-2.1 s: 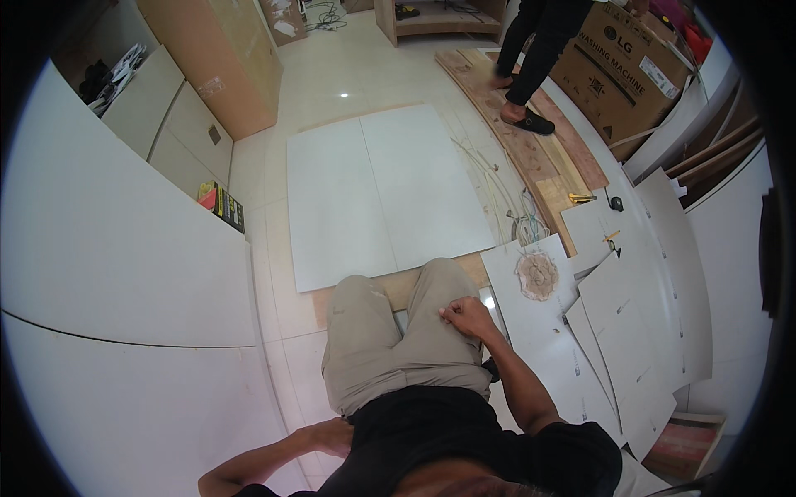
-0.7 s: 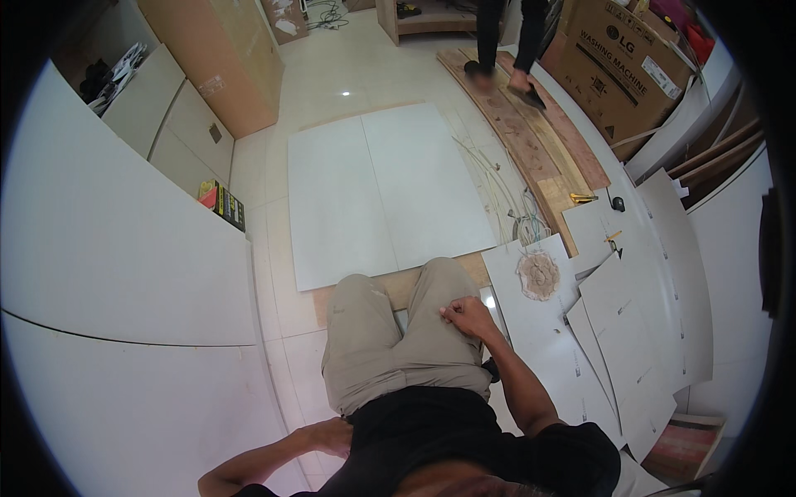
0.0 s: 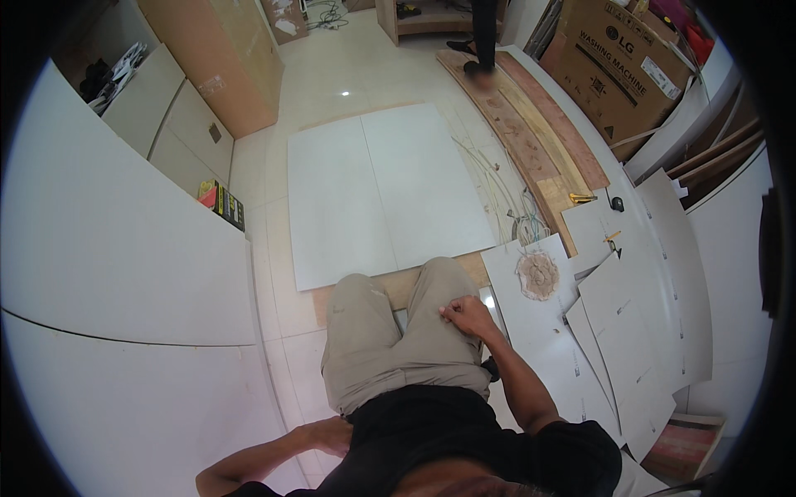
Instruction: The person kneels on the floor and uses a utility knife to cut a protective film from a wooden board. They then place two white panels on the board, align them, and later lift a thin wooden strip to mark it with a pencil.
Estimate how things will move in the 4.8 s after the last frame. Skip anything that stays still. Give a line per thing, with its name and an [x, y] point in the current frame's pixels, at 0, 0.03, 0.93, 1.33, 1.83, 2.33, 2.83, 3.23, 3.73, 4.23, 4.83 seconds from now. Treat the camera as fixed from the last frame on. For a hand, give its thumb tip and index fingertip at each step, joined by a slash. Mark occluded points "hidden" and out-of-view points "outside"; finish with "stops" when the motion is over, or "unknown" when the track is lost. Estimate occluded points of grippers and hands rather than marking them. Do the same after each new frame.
white laminated plywood panel: [424, 181] [424, 181] [424, 181] [424, 181] [424, 181] [426, 195] [431, 195] [434, 180] [430, 166] [447, 164] [441, 109]
left hand: [353, 450]/[350, 443] [352, 449]/[349, 443] [343, 456]/[349, 449] [348, 455]/[362, 446] [352, 457]/[357, 446] [344, 457]/[343, 448] [344, 450]/[339, 445] [345, 437]/[339, 435] [342, 250]/[322, 227] [360, 162]/[345, 150] [361, 78]/[342, 77]
right hand: [442, 310]/[450, 319] [442, 308]/[450, 317] [442, 309]/[448, 318] [443, 310]/[451, 319] [475, 264]/[478, 267] [484, 241]/[494, 239] [492, 229]/[497, 237] [499, 189]/[499, 200] [527, 169]/[519, 169] [570, 166]/[554, 160] [554, 96]/[548, 96]

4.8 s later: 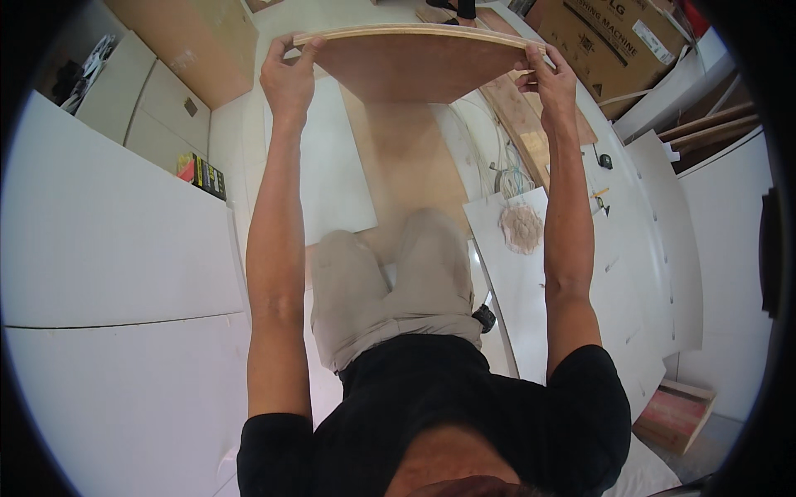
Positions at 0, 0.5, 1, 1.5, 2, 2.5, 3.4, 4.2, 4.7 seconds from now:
white laminated plywood panel: [413, 62] [412, 63] [411, 93] [415, 172] [416, 180] [423, 126] [431, 65] [449, 88] [461, 91]
left hand: [323, 38]/[306, 38] [325, 39]/[307, 40] [288, 87]/[301, 83] [367, 196]/[364, 203] [366, 173]/[364, 188] [352, 97]/[347, 106] [363, 90]/[356, 82] [377, 12]/[360, 2] [391, 11]/outside
right hand: [529, 46]/[524, 47] [530, 47]/[526, 46] [546, 94]/[532, 92] [494, 239]/[490, 244] [484, 193]/[483, 207] [492, 116]/[498, 123] [488, 138]/[495, 130] unknown

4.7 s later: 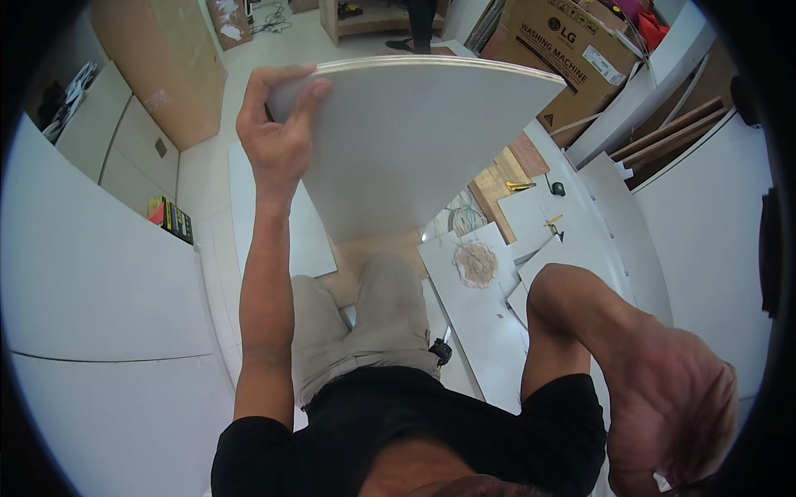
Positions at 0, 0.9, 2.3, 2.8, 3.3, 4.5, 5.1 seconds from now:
white laminated plywood panel: [398, 147] [391, 181] [402, 220] [406, 219] [401, 218] [396, 155] [394, 154]
yellow pencil: hidden [555, 134] [550, 198] [555, 194] [554, 194] [470, 159] [468, 156]
left hand: [328, 86]/[311, 74] [335, 145]/[313, 132] [353, 212]/[324, 196] [351, 212]/[322, 194] [350, 210]/[322, 194] [325, 118]/[301, 108] [325, 116]/[301, 107]

